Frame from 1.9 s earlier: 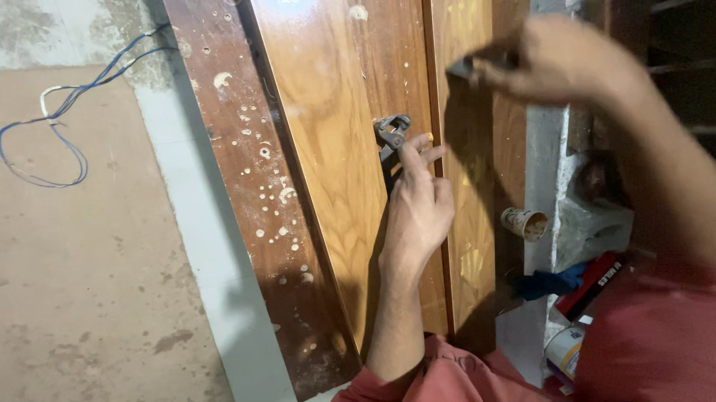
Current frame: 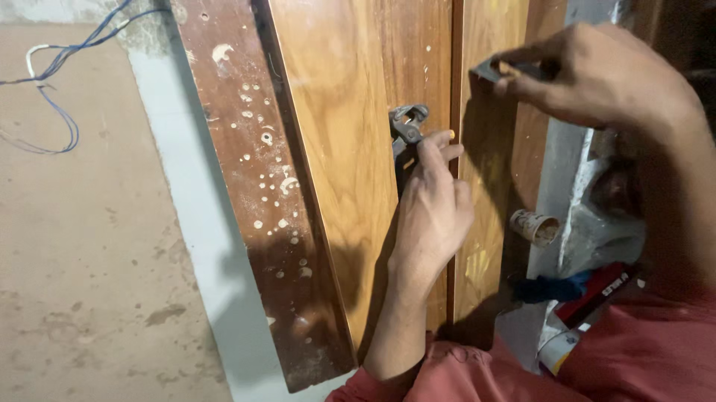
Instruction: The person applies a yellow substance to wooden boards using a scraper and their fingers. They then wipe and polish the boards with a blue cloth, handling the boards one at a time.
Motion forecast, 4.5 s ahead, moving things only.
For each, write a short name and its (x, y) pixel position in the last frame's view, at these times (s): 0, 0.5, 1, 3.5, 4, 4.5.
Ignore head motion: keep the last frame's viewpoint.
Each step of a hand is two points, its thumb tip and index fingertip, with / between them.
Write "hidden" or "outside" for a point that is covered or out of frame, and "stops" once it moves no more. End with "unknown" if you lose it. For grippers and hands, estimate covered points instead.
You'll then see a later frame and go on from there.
flat slotted metal scraper: (509, 71) (504, 70) (493, 24) hidden (493, 103) hidden
left hand: (449, 183)/(439, 133) (454, 179)/(443, 132) (454, 179)/(441, 131) (472, 168)/(470, 144) (472, 167)/(470, 141) (465, 167)/(464, 142)
right hand: (522, 83)/(543, 65) (508, 79)/(517, 62) (507, 55)/(520, 41) unknown

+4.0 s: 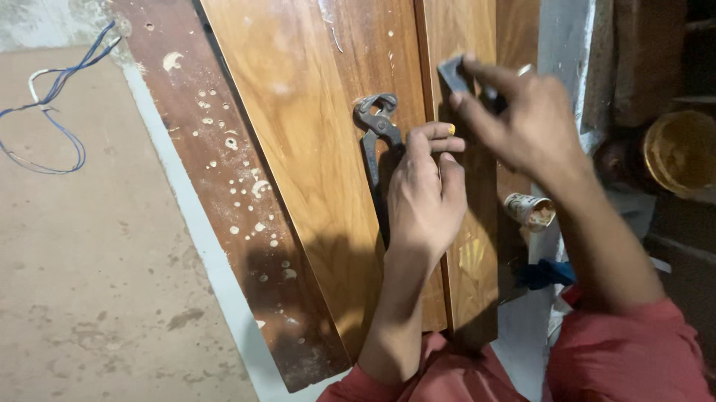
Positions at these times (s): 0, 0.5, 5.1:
right hand: (462, 75)/(475, 44) (467, 42)/(477, 16) unknown

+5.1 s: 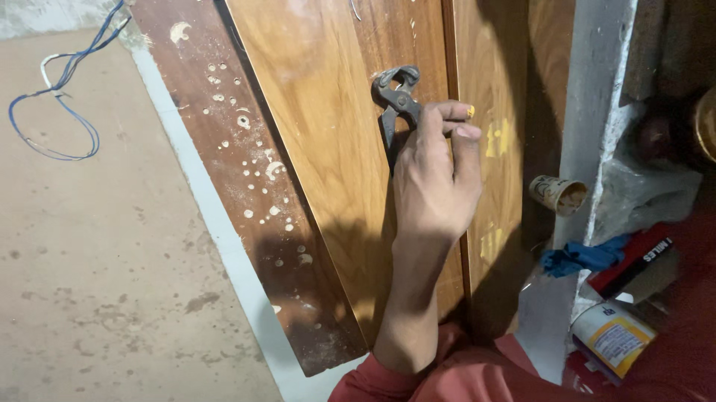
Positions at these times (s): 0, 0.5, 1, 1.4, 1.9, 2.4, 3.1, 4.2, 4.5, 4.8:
flat slotted metal scraper: hidden hidden hidden (661, 155) (536, 342) (532, 381) outside outside outside outside
left hand: (466, 127)/(462, 113) (464, 129)/(463, 114) (463, 127)/(459, 112) (450, 126)/(453, 110) (451, 104)/(450, 107) outside outside outside outside outside

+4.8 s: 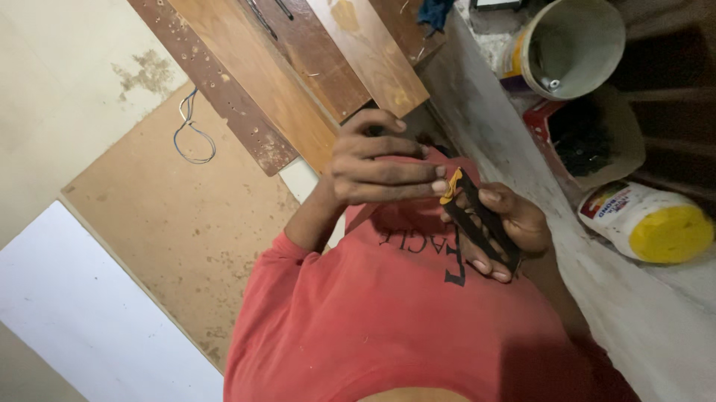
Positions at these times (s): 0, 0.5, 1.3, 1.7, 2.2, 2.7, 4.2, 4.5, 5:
flat slotted metal scraper: (479, 221) (539, 238) (613, 228) (613, 216) (602, 200) (616, 200) (392, 86) (394, 102) (404, 97)
light brown wooden board: (367, 51) (367, 51) (367, 51) (369, 53) (396, 46) (377, 55) (411, 95) (412, 91) (408, 88)
left hand: (432, 181)/(442, 188) (509, 204)/(526, 215) (480, 176)/(483, 151) (430, 65)/(365, 47) (414, 63)/(357, 44) (377, 90)/(404, 76) (392, 134)/(430, 119) (391, 133)/(432, 115) (383, 122)/(428, 99)
right hand: (490, 189)/(448, 217) (545, 206)/(505, 241) (644, 204)/(597, 232) (646, 192)/(593, 208) (636, 176)/(580, 190) (650, 175)/(587, 190) (399, 103)/(387, 67) (397, 115)/(392, 78) (402, 110)/(410, 80)

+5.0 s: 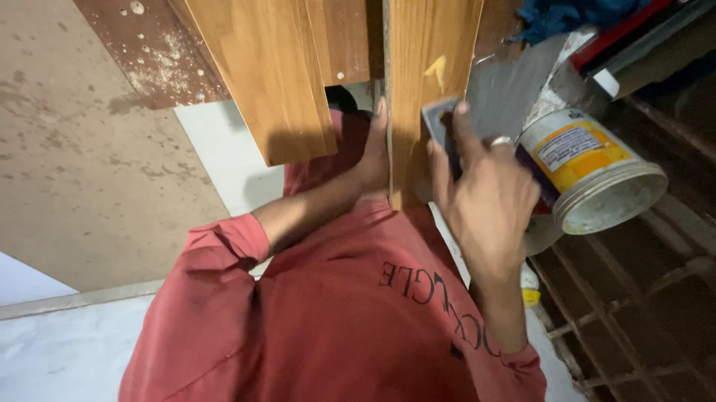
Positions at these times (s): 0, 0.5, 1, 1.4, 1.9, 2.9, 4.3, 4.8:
flat slotted metal scraper: (443, 132) (454, 87) (491, 258) (461, 235) (465, 225) (448, 239) outside outside
light brown wooden board: (430, 73) (428, 101) (461, 150) (476, 173) (467, 165) (451, 149) outside outside
left hand: (375, 98)/(444, 108) (386, 98)/(445, 106) (396, 86)/(495, 132) (399, 90)/(513, 148) (395, 90)/(503, 134) (389, 75)/(493, 118) (366, 75)/(441, 87) (365, 71)/(435, 87)
right hand: (435, 152)/(463, 112) (445, 108)/(478, 62) (470, 268)/(502, 236) (442, 246)/(479, 221) (449, 241)/(485, 213) (435, 249)/(463, 218) outside outside

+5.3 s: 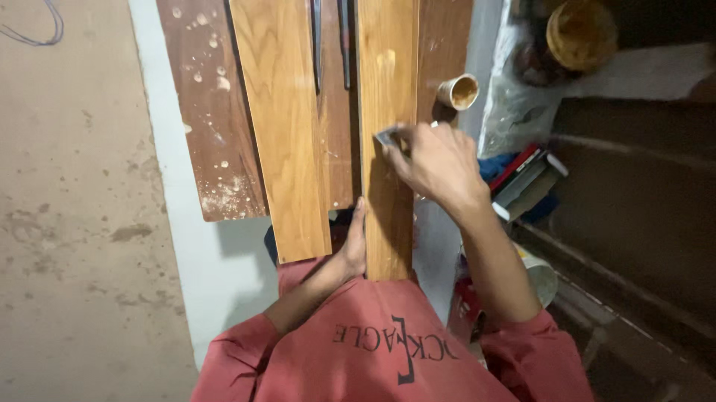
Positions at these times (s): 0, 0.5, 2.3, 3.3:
flat slotted metal scraper: (390, 137) (398, 85) hidden outside
light brown wooden board: (387, 123) (396, 124) (391, 71) (391, 63)
left hand: (359, 198)/(409, 205) (368, 190)/(418, 199) (363, 190)/(406, 194) (361, 185)/(412, 191)
right hand: (387, 132)/(395, 120) (396, 91)/(420, 96) unknown

